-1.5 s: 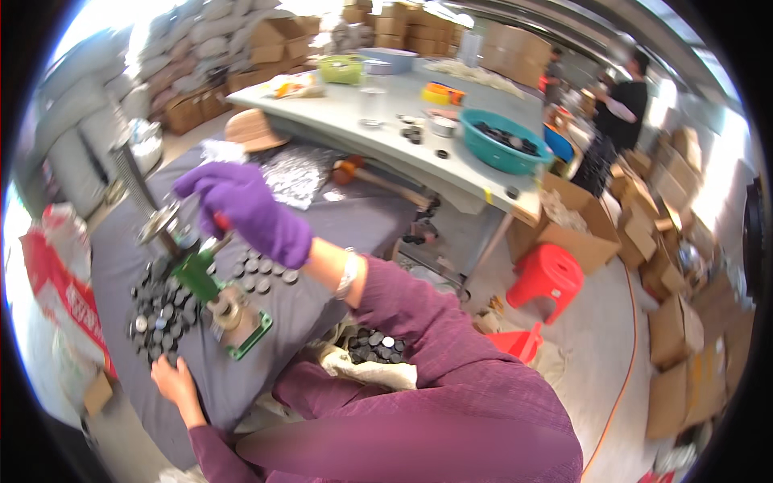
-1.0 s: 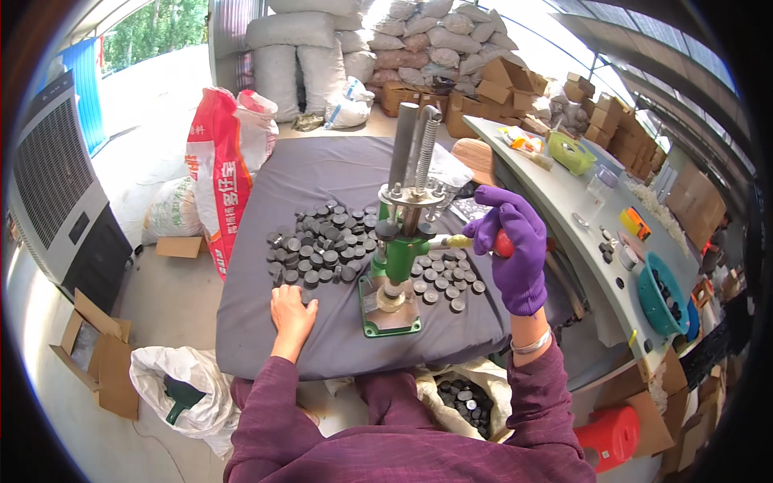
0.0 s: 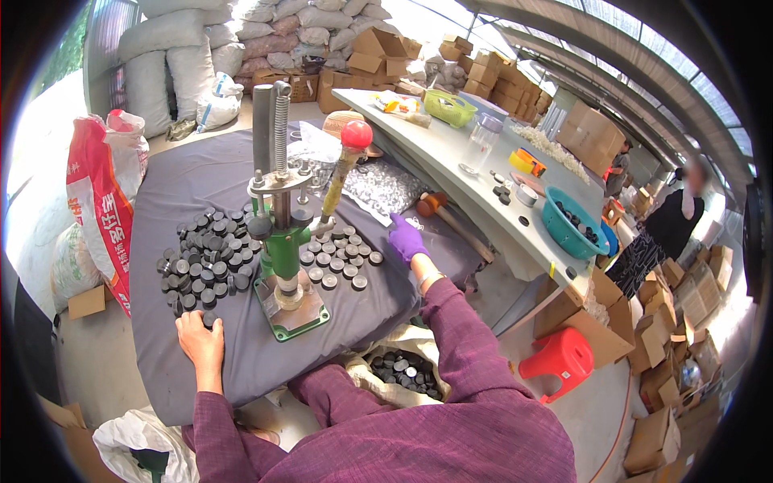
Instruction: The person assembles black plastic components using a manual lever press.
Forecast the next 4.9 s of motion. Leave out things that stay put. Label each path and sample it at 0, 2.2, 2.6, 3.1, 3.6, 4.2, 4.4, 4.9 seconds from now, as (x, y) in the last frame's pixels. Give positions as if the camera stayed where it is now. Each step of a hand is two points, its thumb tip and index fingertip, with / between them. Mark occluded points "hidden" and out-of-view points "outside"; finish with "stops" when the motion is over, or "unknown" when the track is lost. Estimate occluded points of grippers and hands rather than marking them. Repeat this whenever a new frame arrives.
press lever with red ball knob: (338, 181) (338, 181) (338, 181) (342, 174) (337, 191) (339, 200) (346, 232) (357, 261)
left hand: (215, 323)/(202, 319) (203, 317)/(190, 312) (215, 316)/(197, 312) (215, 321)/(202, 310) (286, 309)/(270, 296) (294, 300)/(277, 281) (279, 304)/(265, 282) (252, 291)/(241, 272)
right hand: (390, 233)/(390, 214) (397, 76)/(397, 47) (338, 58)/(334, 37) (312, 126)/(300, 106) (334, 99)/(316, 92) (359, 133)/(330, 118) (392, 216)/(363, 185) (385, 291)/(361, 274)

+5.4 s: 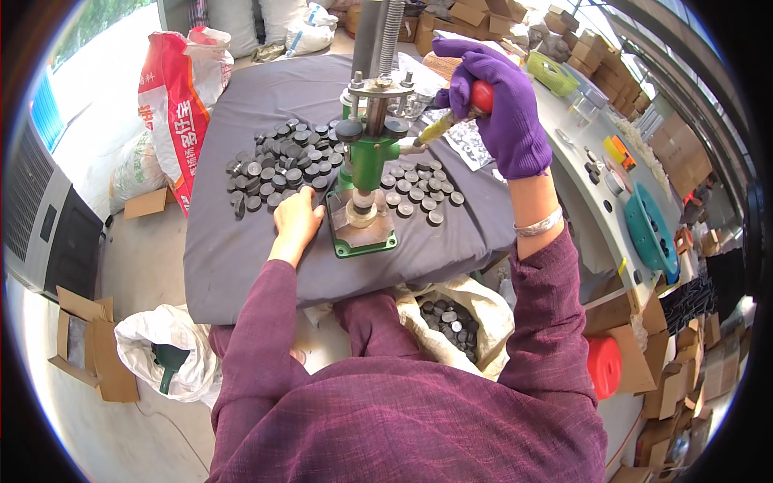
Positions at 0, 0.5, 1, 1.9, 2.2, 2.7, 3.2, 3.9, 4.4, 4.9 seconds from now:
press lever with red ball knob: (444, 122) (444, 124) (447, 153) (443, 140) (443, 135) (442, 133) (441, 175) (438, 148) stops
black plastic cap: (319, 185) (351, 211) (362, 207) (363, 207) (363, 207) (363, 207) hidden hidden hidden hidden
black plastic cap: hidden hidden hidden (318, 195) (305, 214) (350, 210) (359, 206) stops
left hand: (321, 211)/(310, 195) (361, 224)/(348, 205) (373, 216)/(356, 195) (318, 206)/(313, 195) (310, 222)/(298, 207) (360, 221)/(350, 205) (366, 215)/(353, 194) (306, 236)/(303, 222) (318, 220)/(312, 211) (308, 222)/(301, 204)
right hand: (477, 59)/(441, 50) (476, 59)/(440, 47) (494, 138)/(460, 114) (491, 101)/(450, 85) (488, 84)/(446, 68) (488, 81)/(443, 66) (477, 197)/(450, 182) (491, 118)/(453, 102) (493, 108)/(452, 93) (438, 145)/(444, 139)

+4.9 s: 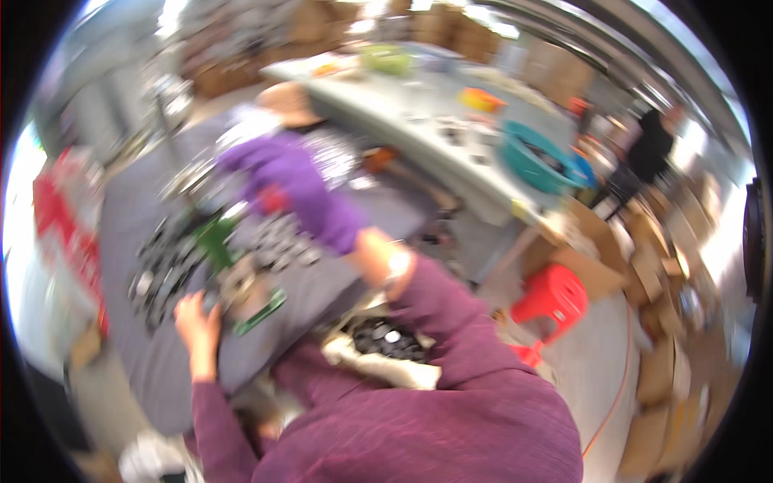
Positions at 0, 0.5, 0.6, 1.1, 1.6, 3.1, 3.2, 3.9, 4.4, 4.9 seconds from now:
press lever with red ball knob: (254, 205) (250, 212) (250, 211) (252, 213) (249, 212) (251, 213) (252, 213) (227, 220) (246, 212) (253, 214)
black plastic cap: (209, 302) (207, 303) (203, 303) (203, 304) (204, 303) (203, 303) (203, 303) (193, 314) (202, 303) (202, 306)
right hand: (251, 209)/(253, 200) (246, 169)/(222, 174) (243, 170)/(219, 175) (243, 171)/(219, 173) (243, 172)/(220, 173) (241, 170)/(218, 173) (242, 170)/(219, 174) (247, 169)/(240, 163) (251, 158)/(239, 139) (244, 152)/(220, 132)

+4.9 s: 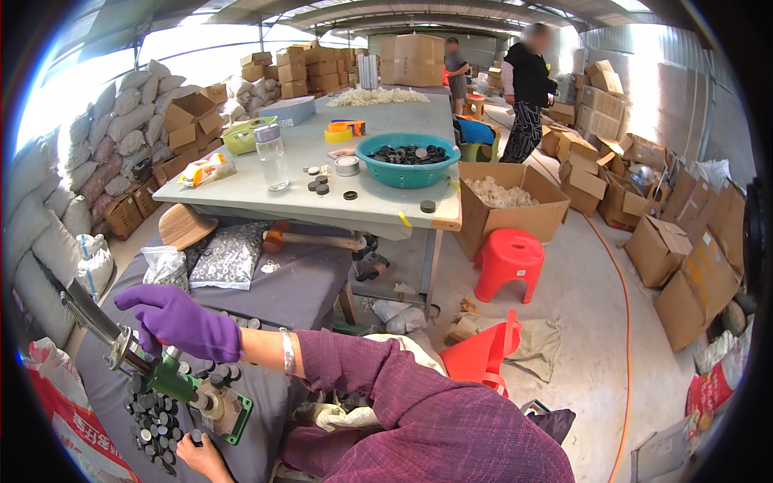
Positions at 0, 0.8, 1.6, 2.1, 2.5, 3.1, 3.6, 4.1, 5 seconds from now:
press lever with red ball knob: (173, 353) (160, 345) (204, 369) (179, 365) (165, 344) (163, 347) (164, 345) (163, 355) (161, 348)
black plastic cap: (208, 405) (210, 384) hidden hidden hidden hidden hidden hidden hidden
black plastic cap: (196, 436) (203, 408) stops
black plastic cap: hidden (197, 438) (195, 441) (194, 443) (194, 439) (195, 439) (195, 437) (194, 448) (192, 422)
left hand: (202, 440)/(189, 438) (217, 400)/(182, 392) (201, 438)/(180, 427) (205, 445)/(185, 439) (200, 440)/(183, 435) (205, 436)/(188, 436) (204, 437)/(188, 435) (200, 447)/(184, 444) (220, 410)/(203, 404)
right hand: (141, 310)/(120, 302) (129, 286)/(116, 296) (242, 384)/(225, 389) (178, 356)/(156, 356) (131, 313)/(123, 327) (130, 312)/(124, 327) (131, 309)/(123, 326) (129, 325)/(122, 335) (139, 293)/(126, 312)

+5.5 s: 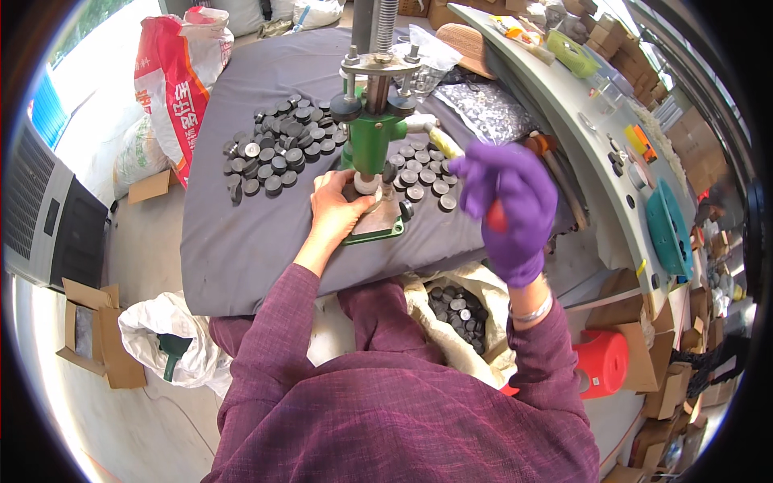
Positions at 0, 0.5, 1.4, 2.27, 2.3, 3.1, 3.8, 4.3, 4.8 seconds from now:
press lever with red ball knob: (457, 157) (456, 160) (461, 134) (458, 136) (457, 131) (460, 127) (449, 172) (459, 130) (450, 128)
black plastic cap: hidden (260, 180) (368, 196) (360, 203) (360, 203) hidden hidden hidden hidden
black plastic cap: hidden hidden hidden (278, 199) (278, 200) (367, 195) stops
black plastic cap: hidden hidden hidden hidden hidden hidden (284, 182) (277, 220) (351, 204)
left hand: (370, 202)/(356, 178) (285, 187)/(273, 173) (371, 200)/(341, 157) (290, 205)/(289, 190) (291, 206)/(289, 191) (366, 202)/(339, 159) (289, 192)/(283, 169) (291, 214)/(285, 195) (362, 209)/(340, 162)
right hand: (494, 187)/(462, 168) (494, 193)/(462, 172) (519, 114)/(475, 94) (516, 128)/(471, 111) (520, 113)/(471, 97) (529, 87)/(472, 68) (471, 232)/(448, 219) (527, 93)/(473, 80) (523, 93)/(469, 79)

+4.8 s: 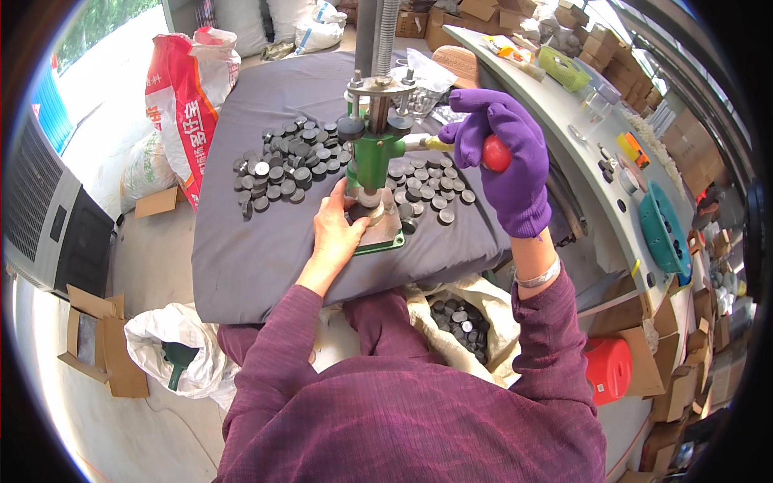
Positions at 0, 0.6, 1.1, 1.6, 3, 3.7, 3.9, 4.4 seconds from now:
press lever with red ball knob: (444, 144) (449, 177) (444, 172) (452, 161) (441, 186) (445, 99) (437, 94) (437, 94)
black plastic cap: (358, 213) (373, 200) (367, 208) (367, 208) hidden hidden hidden hidden
black plastic cap: hidden hidden (247, 199) (279, 229) (367, 210) stops
left hand: (366, 222)/(346, 179) (380, 213)/(342, 169) (256, 208)/(246, 191) (276, 223)/(271, 214) (364, 230)/(337, 185) (347, 224)/(329, 192) stops
right hand: (504, 109)/(458, 99) (484, 213)/(452, 208) (481, 203)/(455, 188) (494, 165)/(459, 152) (458, 241)/(437, 233) (449, 60)/(440, 55) (420, 152)/(424, 145) (380, 176)/(382, 172)

